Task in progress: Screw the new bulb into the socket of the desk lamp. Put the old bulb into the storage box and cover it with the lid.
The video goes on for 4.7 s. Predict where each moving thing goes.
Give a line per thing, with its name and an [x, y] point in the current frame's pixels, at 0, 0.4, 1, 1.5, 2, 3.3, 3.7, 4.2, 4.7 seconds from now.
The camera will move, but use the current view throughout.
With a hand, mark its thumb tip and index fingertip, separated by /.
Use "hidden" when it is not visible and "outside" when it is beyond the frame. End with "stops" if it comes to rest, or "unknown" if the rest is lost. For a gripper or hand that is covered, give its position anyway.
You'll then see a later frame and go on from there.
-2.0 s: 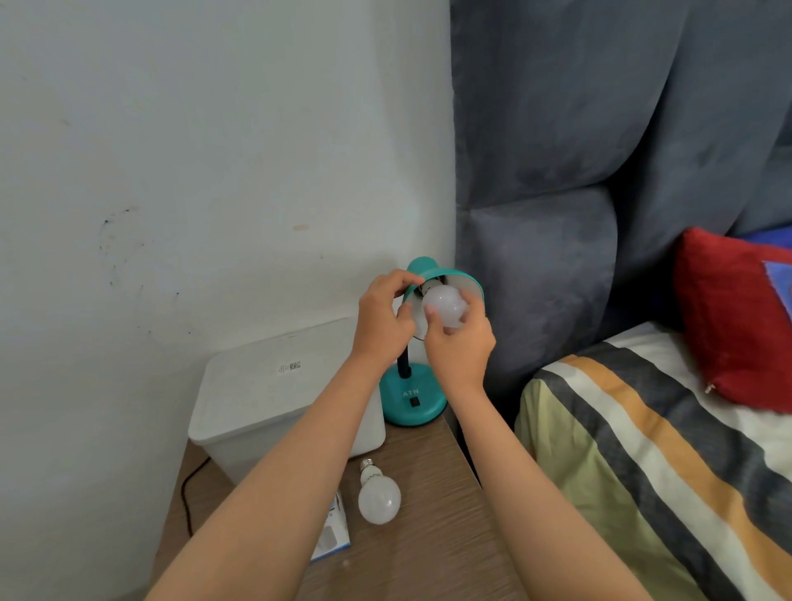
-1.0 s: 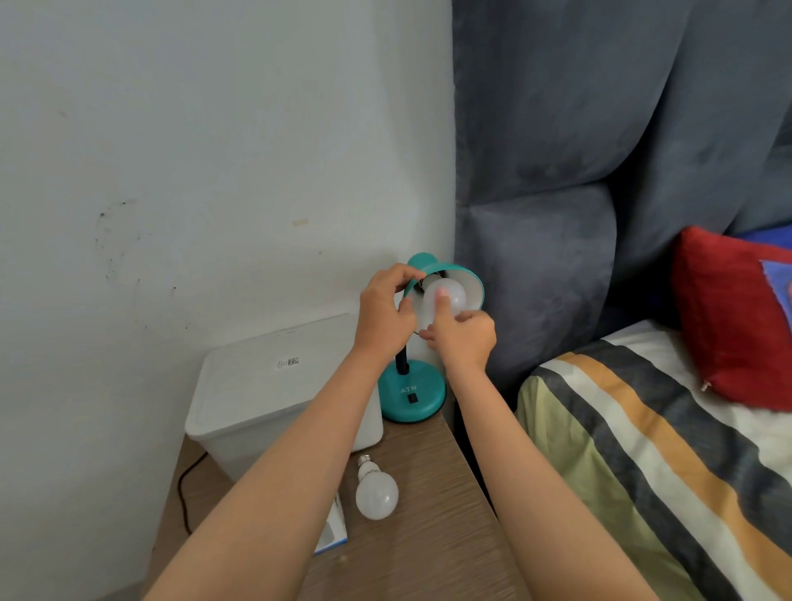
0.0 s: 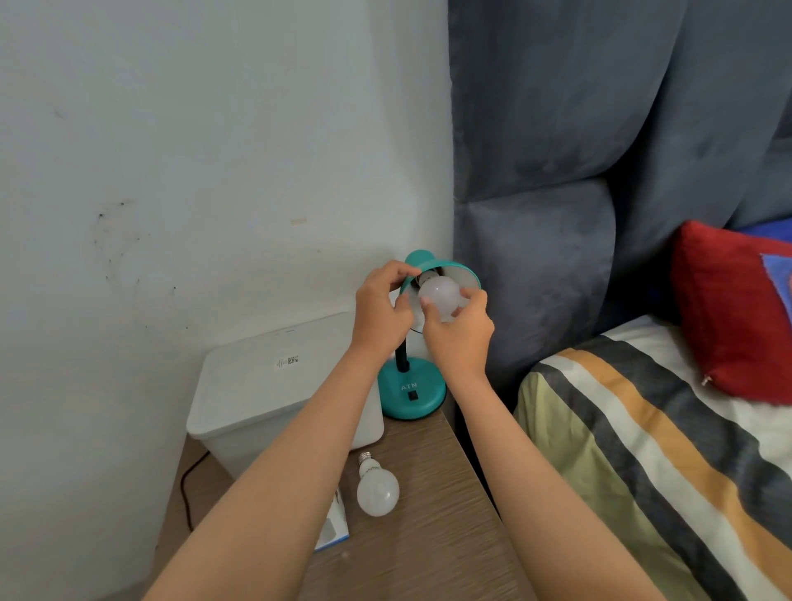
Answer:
white storage box lid: [277, 371] [277, 371] [277, 371] [277, 371] [277, 371] [284, 365] [274, 345] [372, 598] outside
left hand: [402, 297]/[418, 274] [401, 298]/[419, 275] [402, 296]/[418, 274] [404, 297]/[420, 276] [405, 298]/[423, 276] [263, 421]/[223, 392] [245, 405]/[193, 369] outside outside
right hand: [429, 296]/[459, 292] [432, 294]/[454, 303] [442, 280]/[451, 304] [434, 294]/[458, 301] [436, 296]/[462, 297] [304, 395]/[341, 353] [297, 376]/[336, 330] outside/[483, 571] outside/[472, 583]

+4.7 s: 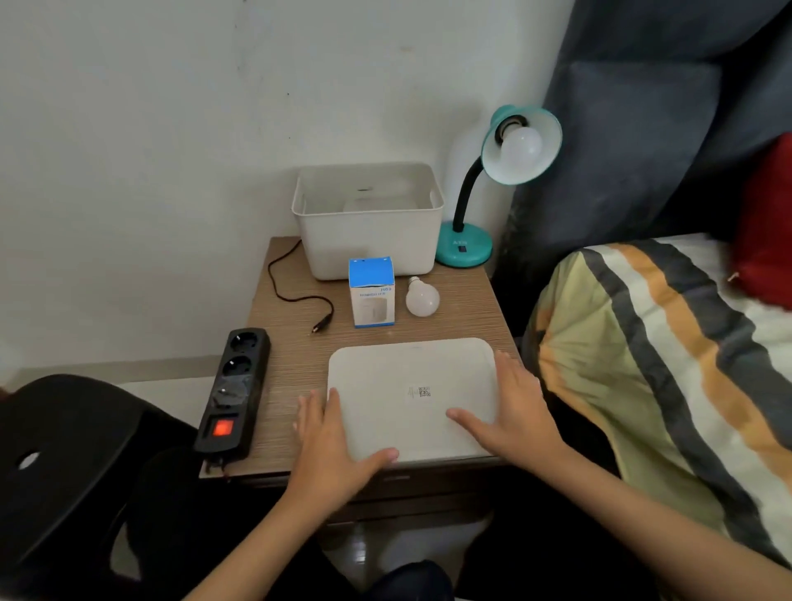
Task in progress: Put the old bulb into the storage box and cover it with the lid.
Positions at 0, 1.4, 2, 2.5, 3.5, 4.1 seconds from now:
white light bulb: [422, 297] [384, 185] [385, 184] [385, 184] hidden hidden
white storage box lid: [415, 399] [428, 411] [428, 411] [416, 403] [369, 190] [370, 194]
left hand: [398, 444]/[335, 385] [344, 203]/[302, 202] [339, 214]/[292, 208] [371, 398]/[342, 392] [322, 193]/[291, 179] [325, 197]/[305, 194]
right hand: [448, 407]/[487, 353] [376, 189]/[397, 171] [422, 266]/[433, 235] [462, 412]/[479, 372] [404, 188]/[422, 178] [406, 196]/[419, 190]

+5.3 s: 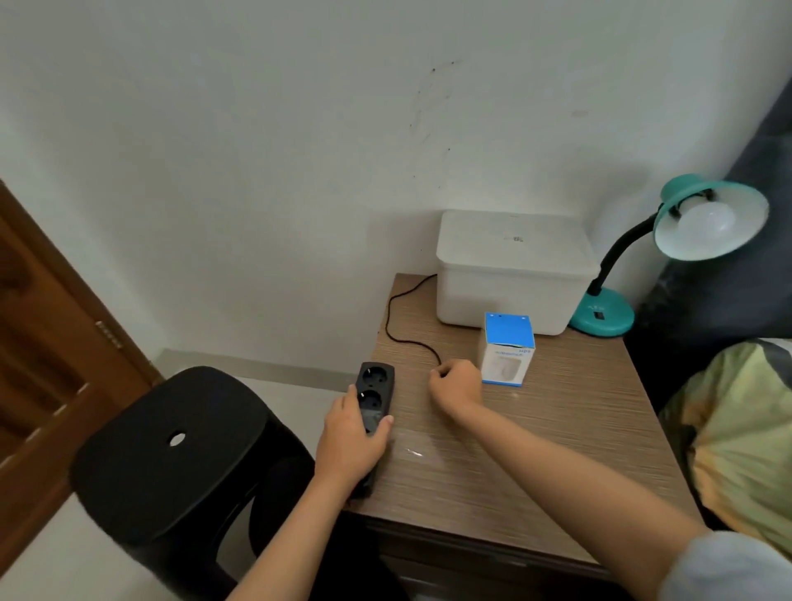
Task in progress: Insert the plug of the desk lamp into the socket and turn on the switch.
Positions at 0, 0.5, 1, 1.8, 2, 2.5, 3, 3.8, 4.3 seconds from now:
black lamp plug: [442, 371] [395, 367] [384, 366] [375, 371] stops
left hand: [392, 414]/[357, 385] [390, 414]/[366, 391] [390, 414]/[364, 389] [391, 415]/[362, 389] [391, 415]/[360, 389] [435, 423]/[413, 392] [606, 393]/[600, 369] [599, 378]/[574, 344] [601, 377]/[574, 345]
right hand: [432, 373]/[430, 379] [392, 368]/[392, 362] [379, 367]/[389, 363] [369, 372]/[379, 380] [367, 374]/[378, 384] [455, 411]/[451, 402] [625, 356]/[624, 347] [595, 331]/[598, 316] [596, 330]/[601, 310]

